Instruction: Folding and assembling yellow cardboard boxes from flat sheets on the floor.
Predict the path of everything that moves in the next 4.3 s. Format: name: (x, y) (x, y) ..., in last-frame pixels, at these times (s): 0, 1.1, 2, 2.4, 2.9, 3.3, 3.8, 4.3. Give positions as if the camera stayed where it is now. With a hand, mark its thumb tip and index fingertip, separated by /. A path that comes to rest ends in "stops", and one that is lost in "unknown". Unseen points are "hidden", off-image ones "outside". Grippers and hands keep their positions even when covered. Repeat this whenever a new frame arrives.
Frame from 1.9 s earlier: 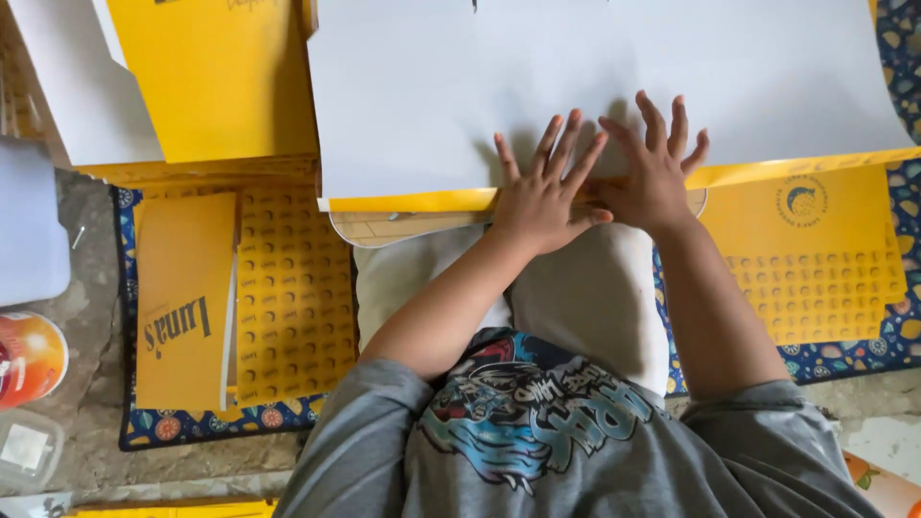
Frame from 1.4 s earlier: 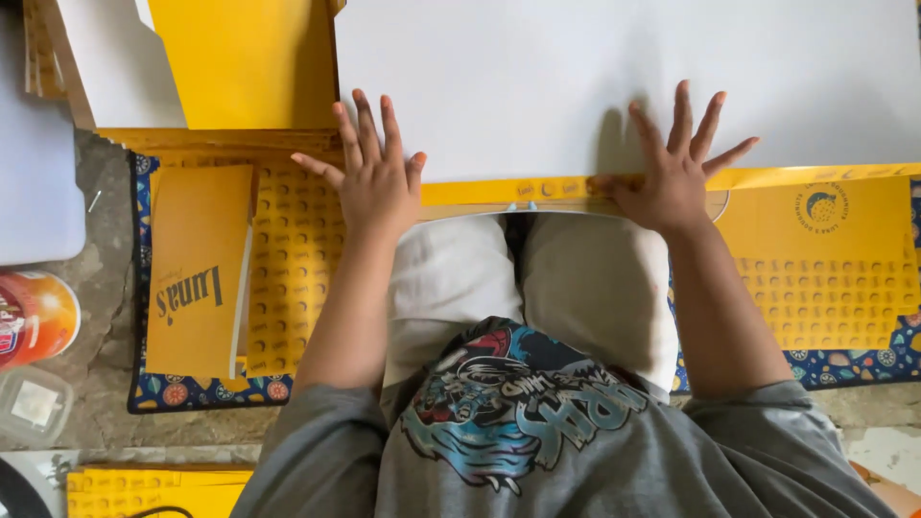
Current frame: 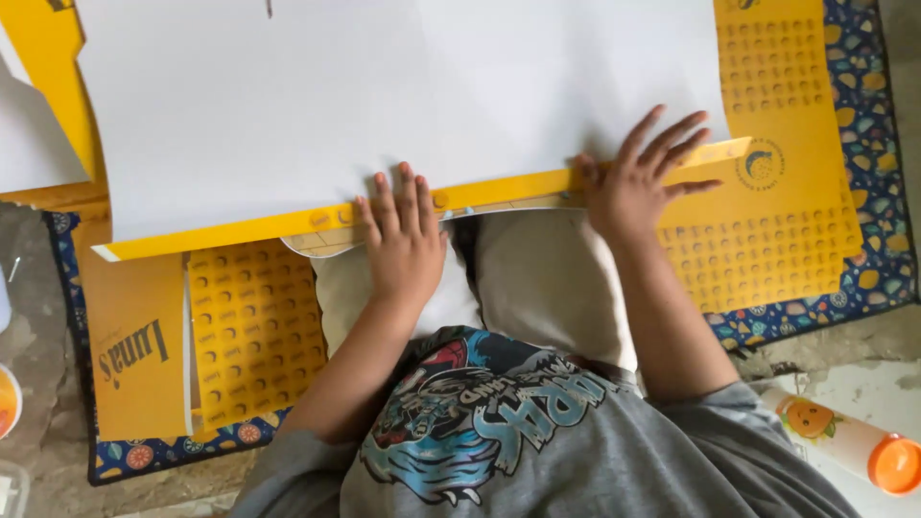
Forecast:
yellow and white cardboard box sheet: (410, 98) (334, 93) (361, 74) (388, 71) (524, 111) (532, 114) (532, 39) (532, 43)
left hand: (441, 235)/(422, 178) (449, 202)/(458, 167) (492, 206)/(521, 162) (521, 223)/(521, 207) (426, 193)/(434, 183) (416, 206)/(423, 201) (417, 154)/(400, 148) (424, 169)/(416, 124)
right hand: (584, 157)/(657, 103) (636, 165)/(645, 150) (640, 171)/(681, 154) (658, 210)/(676, 186) (672, 197)/(707, 166) (636, 215)/(639, 207) (629, 120)/(672, 111) (509, 162)/(527, 110)

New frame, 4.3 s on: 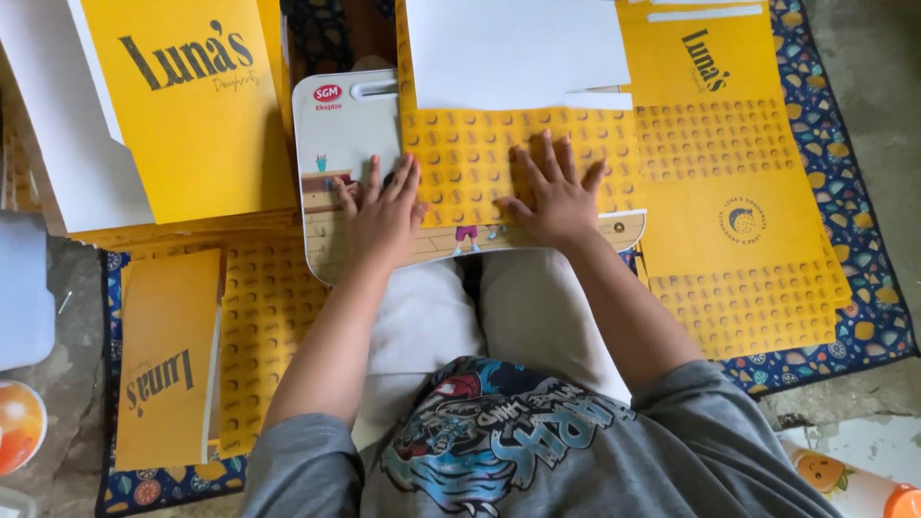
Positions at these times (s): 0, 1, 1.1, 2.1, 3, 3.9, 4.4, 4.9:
left hand: (424, 204)/(417, 165) (418, 220)/(404, 176) (411, 218)/(404, 175) (414, 230)/(407, 171) (441, 206)/(415, 170) (426, 158)/(395, 124) (437, 243)/(418, 216) (452, 264)/(426, 218)
right hand: (502, 196)/(517, 151) (438, 239)/(471, 162) (435, 238)/(470, 164) (488, 227)/(550, 132) (526, 223)/(569, 135) (449, 232)/(445, 176) (447, 224)/(445, 176) (401, 211)/(407, 167)

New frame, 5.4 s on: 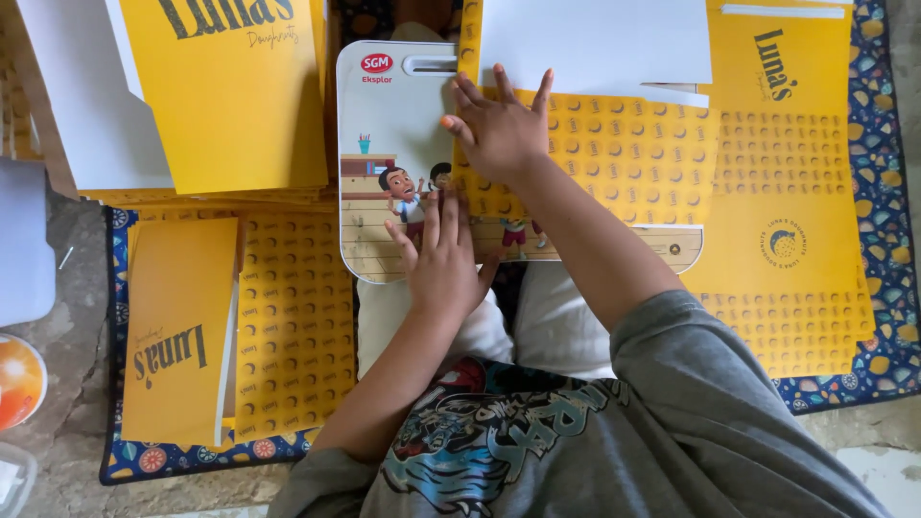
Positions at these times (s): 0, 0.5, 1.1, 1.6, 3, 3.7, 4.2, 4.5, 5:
yellow and white cardboard box sheet: (590, 94) (584, 87) (581, 82) (558, 101) (498, 243) (485, 248) (493, 248) (501, 252) (563, 219)
left hand: (496, 252)/(457, 201) (483, 189)/(453, 157) (463, 116)/(428, 88) (419, 58)/(417, 12) (480, 158)/(476, 122) (463, 152)/(464, 116) (547, 178)/(539, 123) (575, 187)/(565, 134) (626, 133)/(602, 85)
right hand: (443, 121)/(457, 87) (481, 118)/(476, 64) (613, 151)/(640, 111) (636, 199)/(676, 161) (507, 153)/(529, 120) (613, 172)/(626, 144) (631, 178)/(663, 142) (728, 207)/(738, 195) outside/(852, 90)

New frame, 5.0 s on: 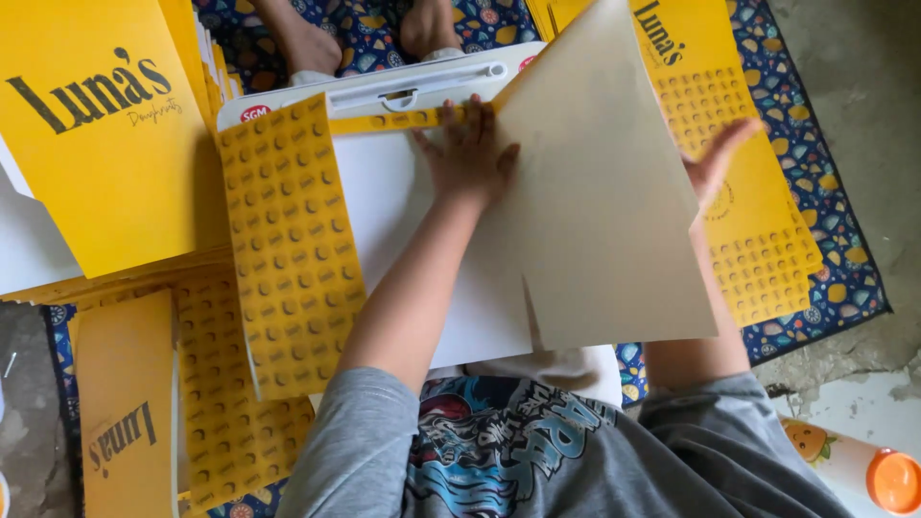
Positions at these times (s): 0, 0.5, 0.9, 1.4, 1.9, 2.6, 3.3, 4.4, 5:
yellow and white cardboard box sheet: (468, 237) (382, 245) (381, 254) (463, 251) (419, 247) (412, 253) (399, 241) (379, 241) (379, 243)
left hand: (512, 146)/(482, 107) (313, 100)/(309, 57) (417, 147)/(385, 96) (497, 140)/(506, 119) (452, 127)/(446, 114) (330, 58)/(314, 55) (287, 90)/(290, 90) (364, 127)/(357, 119) (346, 125)/(345, 121)
right hand: (746, 143)/(675, 76) (621, 94)/(570, 36) (576, 101)/(531, 50) (549, 98)/(513, 53) (426, 168)/(442, 100) (419, 176)/(438, 108) (412, 169)/(425, 103) (393, 118)/(397, 105) (383, 122)/(389, 108)

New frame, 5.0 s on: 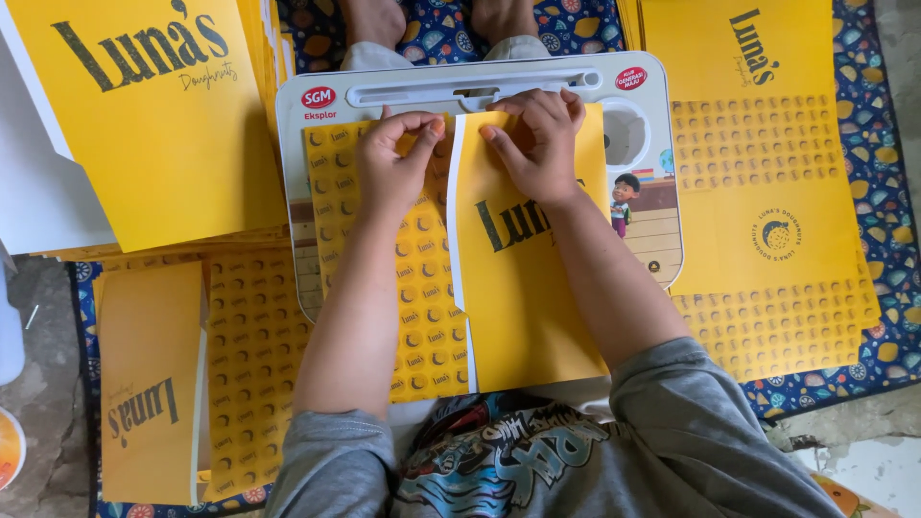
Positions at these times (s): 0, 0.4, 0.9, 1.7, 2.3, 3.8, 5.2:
left hand: (443, 128)/(443, 123) (445, 129)/(442, 109) (336, 69)/(268, 47) (477, 139)/(481, 117) (476, 130)/(464, 110) (433, 90)/(418, 96) (452, 122)/(444, 122)

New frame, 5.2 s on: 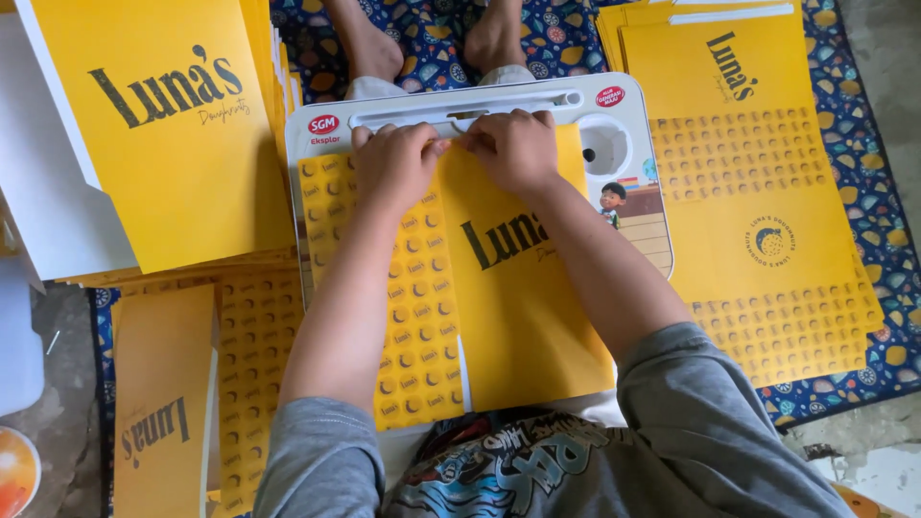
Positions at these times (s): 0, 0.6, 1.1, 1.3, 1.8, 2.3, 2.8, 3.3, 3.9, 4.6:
yellow and white cardboard box sheet: (458, 276) (449, 276) (450, 283) (449, 284) (449, 280) (413, 288) (416, 287) (413, 278) (412, 275) (406, 261)
left hand: (442, 143)/(434, 144) (419, 162)/(408, 146) (424, 169)/(419, 151) (424, 171)/(421, 156) (426, 172)/(426, 146) (401, 215)/(370, 161) (408, 210)/(373, 161) (472, 187)/(459, 130) (484, 176)/(451, 127) (414, 106)/(388, 104)
right hand: (470, 140)/(476, 144) (530, 115)/(545, 123) (449, 159)/(449, 148) (451, 153)/(456, 150) (450, 146)/(457, 142) (398, 206)/(406, 146) (471, 178)/(502, 123) (473, 171)/(508, 119) (502, 237)/(524, 186) (519, 246)/(542, 189)

